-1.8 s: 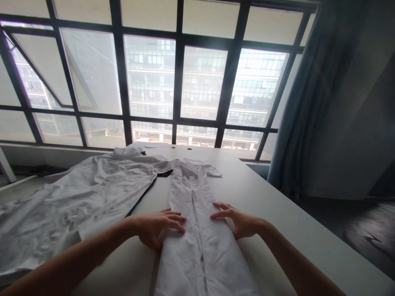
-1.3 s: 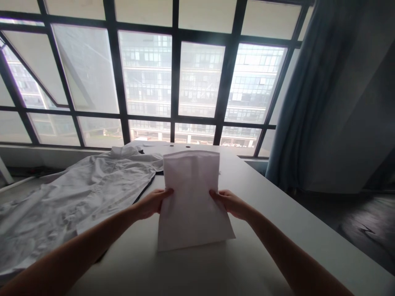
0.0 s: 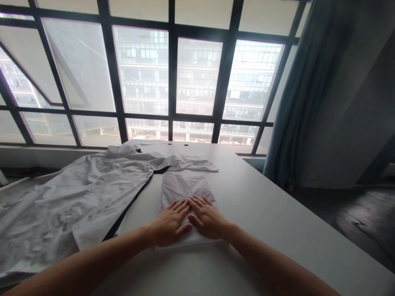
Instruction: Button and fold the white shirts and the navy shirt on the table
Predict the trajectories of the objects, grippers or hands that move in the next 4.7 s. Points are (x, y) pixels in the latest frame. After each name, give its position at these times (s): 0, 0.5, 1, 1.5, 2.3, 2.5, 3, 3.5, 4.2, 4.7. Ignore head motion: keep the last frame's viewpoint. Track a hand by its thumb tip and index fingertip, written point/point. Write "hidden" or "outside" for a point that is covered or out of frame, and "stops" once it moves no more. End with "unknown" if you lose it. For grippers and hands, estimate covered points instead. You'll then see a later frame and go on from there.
left hand: (193, 226)/(196, 206) (173, 186)/(167, 178) (170, 172)/(168, 172) (181, 187)/(179, 179) (173, 176)/(173, 174) (174, 174)/(174, 178) (175, 173)/(173, 176) (183, 188)/(178, 180) (184, 210)/(183, 198) (173, 200)/(172, 191)
right hand: (187, 216)/(186, 200) (198, 196)/(200, 186) (204, 174)/(205, 171) (182, 186)/(184, 178) (193, 182)/(197, 175) (196, 181)/(198, 174) (200, 177)/(199, 173) (185, 183)/(188, 178) (185, 202)/(189, 193) (178, 199)/(181, 189)

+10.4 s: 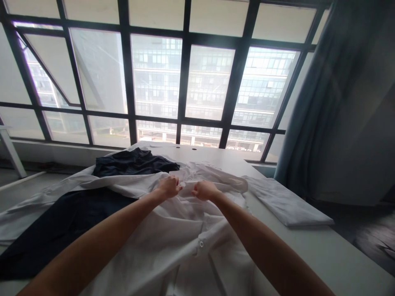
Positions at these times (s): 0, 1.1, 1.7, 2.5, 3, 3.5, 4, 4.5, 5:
left hand: (183, 187)/(178, 187) (190, 197)/(191, 197) unknown

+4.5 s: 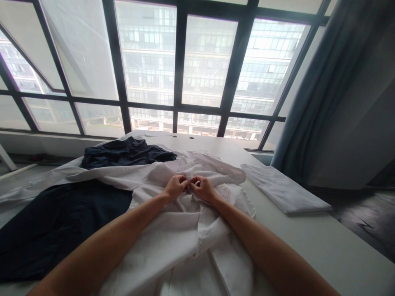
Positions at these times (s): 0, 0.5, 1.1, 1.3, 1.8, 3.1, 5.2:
left hand: (192, 182)/(187, 186) (189, 183)/(187, 176) (189, 182)/(187, 178) (190, 182)/(189, 179) (189, 182)/(190, 180) (190, 180)/(187, 185) unknown

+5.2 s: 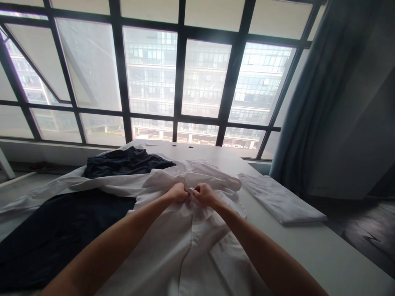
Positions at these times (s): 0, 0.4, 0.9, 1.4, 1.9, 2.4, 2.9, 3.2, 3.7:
white shirt with chest pocket: (188, 234) (189, 241) (188, 242) (188, 241) (188, 241) (187, 235) (189, 236) (188, 236) (186, 244)
right hand: (192, 192)/(194, 197) (188, 196)/(190, 200) (188, 197)/(190, 200) (188, 200)/(190, 202) (189, 199)/(188, 201) (191, 197)/(190, 199) (190, 196)/(193, 202) (191, 199)/(188, 197) (198, 224)/(194, 208)

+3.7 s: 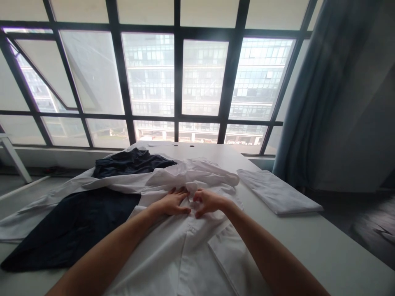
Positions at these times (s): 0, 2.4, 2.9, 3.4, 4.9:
white shirt with chest pocket: (186, 234) (186, 222) (185, 215) (187, 213) (185, 217)
left hand: (190, 213)/(192, 195) (156, 172)/(153, 173) unknown

